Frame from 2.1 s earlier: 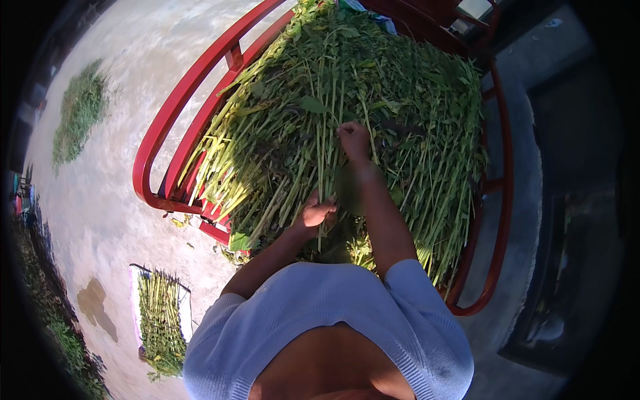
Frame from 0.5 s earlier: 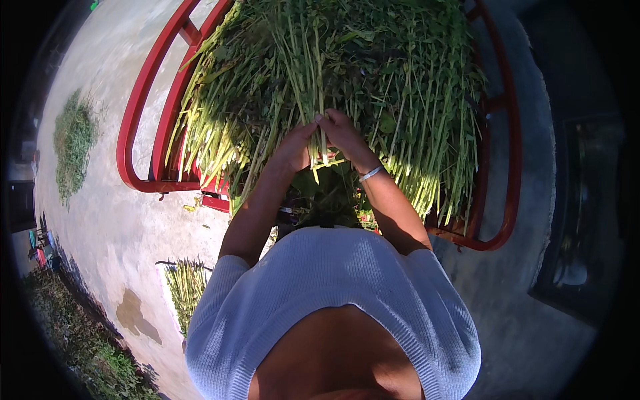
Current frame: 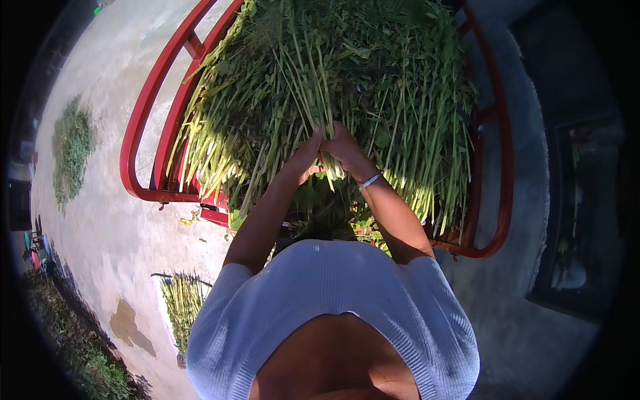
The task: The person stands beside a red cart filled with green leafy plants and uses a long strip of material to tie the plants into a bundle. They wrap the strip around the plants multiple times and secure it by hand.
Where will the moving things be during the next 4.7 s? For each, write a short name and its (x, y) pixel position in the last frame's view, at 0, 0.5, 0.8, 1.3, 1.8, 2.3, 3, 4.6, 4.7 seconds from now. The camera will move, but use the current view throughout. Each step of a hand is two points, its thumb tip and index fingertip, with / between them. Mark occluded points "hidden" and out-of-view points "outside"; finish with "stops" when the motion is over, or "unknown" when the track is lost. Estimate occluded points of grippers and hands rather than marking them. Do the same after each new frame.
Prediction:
bunch of green sesame stalks: (306, 80) (340, 97) (387, 106) (441, 84) (445, 78) (464, 81) (425, 128) (413, 89) (413, 89)
thin green sesame stalk: hidden hidden hidden hidden hidden (345, 82) (319, 139) (382, 137) (387, 137)
left hand: (312, 127)/(329, 140) (302, 73)/(338, 77) (358, 44)/(387, 52) (356, 41)/(355, 44) (364, 30)/(374, 33) (347, 89)/(355, 96) (319, 145)/(331, 151) (365, 162)/(374, 166) (374, 178)/(382, 182)
right hand: (315, 143)/(319, 128) (371, 203)/(381, 175) (411, 236)/(421, 207) (436, 240)/(448, 221) (441, 274)/(452, 247) (444, 200)/(454, 181) (404, 183)/(413, 176) (392, 203)/(377, 204) (395, 199)/(381, 199)

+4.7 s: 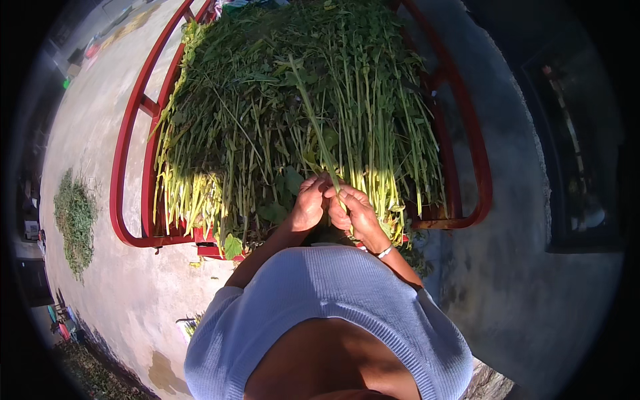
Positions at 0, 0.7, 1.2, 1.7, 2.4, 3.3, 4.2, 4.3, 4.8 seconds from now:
thin green sesame stalk: (319, 135) (371, 91) hidden hidden hidden hidden hidden hidden hidden
left hand: (323, 177)/(332, 179) (285, 224)/(280, 217) (174, 154)/(167, 153) (244, 135)/(231, 135) (220, 175)/(218, 171) (192, 205)/(182, 198) (172, 133)/(163, 128) (170, 124)/(161, 121) (173, 116)/(171, 118)
right hand: (342, 191)/(327, 195) (376, 130)/(381, 115) (346, 174)/(349, 161) (296, 180)/(296, 171) (251, 140)/(254, 142) (240, 133)/(242, 140) (236, 122)/(242, 123) (240, 129)/(246, 131) (264, 137)/(260, 147)

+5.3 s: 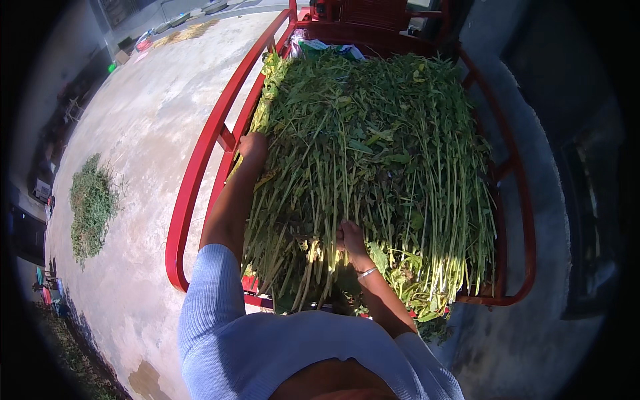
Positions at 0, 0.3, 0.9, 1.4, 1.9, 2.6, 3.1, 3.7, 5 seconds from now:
sesame stalk with long narrow leaves: hidden hidden (271, 116) (263, 152) (269, 160) (315, 179) (313, 179) (292, 186) (368, 181)
left hand: (259, 140)/(258, 140) (259, 135)/(258, 138) (270, 146)/(267, 145) (236, 239)/(234, 244) (255, 228)/(254, 240) (304, 304)/(299, 294) (302, 283)/(312, 286) (294, 306)/(314, 302) (349, 278)/(366, 285)
right hand: (343, 219)/(342, 228) (349, 221)/(344, 228) (350, 222)/(345, 229) (348, 222)/(343, 230) (339, 223)/(347, 219) (315, 204)/(324, 202) (322, 224)/(319, 230) (347, 210)/(326, 206) (359, 267)/(384, 232)

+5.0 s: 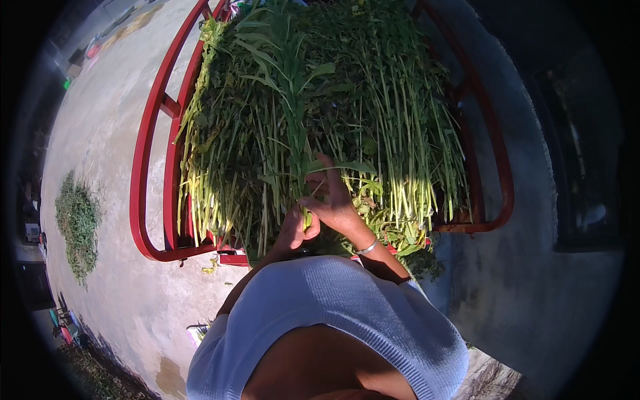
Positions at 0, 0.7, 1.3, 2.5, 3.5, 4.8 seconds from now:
sesame stalk with long narrow leaves: (294, 108) (452, 92) (455, 113) (412, 84) (268, 85) (392, 58)
left hand: (295, 210)/(317, 216) (371, 168)/(386, 185) (410, 176)/(420, 192) (250, 207)/(253, 208) (304, 125)/(316, 91) (320, 211)/(315, 217)
right hand: (302, 197)/(322, 156) (418, 198)/(407, 208) (427, 229)/(443, 218) (415, 159)/(425, 153) (409, 201)/(414, 190) (399, 172)/(404, 158)

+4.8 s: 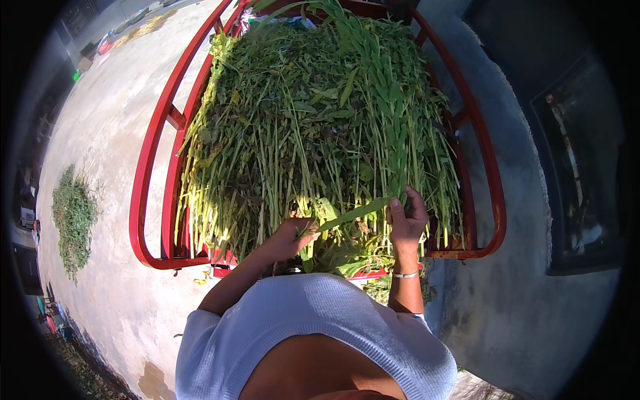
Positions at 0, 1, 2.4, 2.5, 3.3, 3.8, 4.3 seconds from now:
sesame stalk with long narrow leaves: (389, 100) (407, 96) (416, 106) stops
small bunch of pod-covered sesame stalks: hidden hidden (218, 155) (219, 149) (212, 140) (207, 147) (278, 146)
left hand: (315, 234)/(309, 240) (240, 271)/(225, 254) (225, 186)/(219, 173) (226, 185)/(223, 177) (208, 161)/(211, 164) (198, 165)/(202, 164) (285, 173)/(286, 172)
right hand: (393, 200)/(399, 187) (394, 175)/(403, 163) (273, 171)/(276, 169) (257, 174)/(260, 170) (234, 177)/(231, 176) (234, 174)/(236, 179) (320, 166)/(316, 164)

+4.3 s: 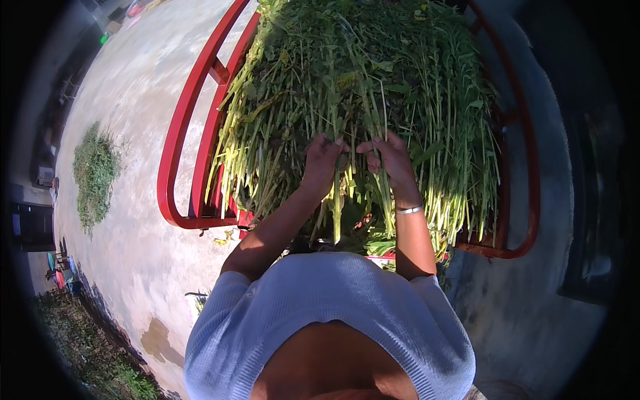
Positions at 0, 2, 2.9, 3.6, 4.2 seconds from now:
small bunch of pod-covered sesame stalks: (333, 110) (368, 119) (426, 115) (434, 116) (440, 113)
left hand: (338, 139)/(339, 138) (357, 126)/(361, 125) (416, 56)/(435, 64) (353, 153)/(354, 157) (304, 176)/(308, 176)
right hand: (375, 137)/(371, 134) (410, 227)/(413, 215) (449, 245)/(465, 217) (450, 168)/(465, 149) (458, 168)/(474, 160)

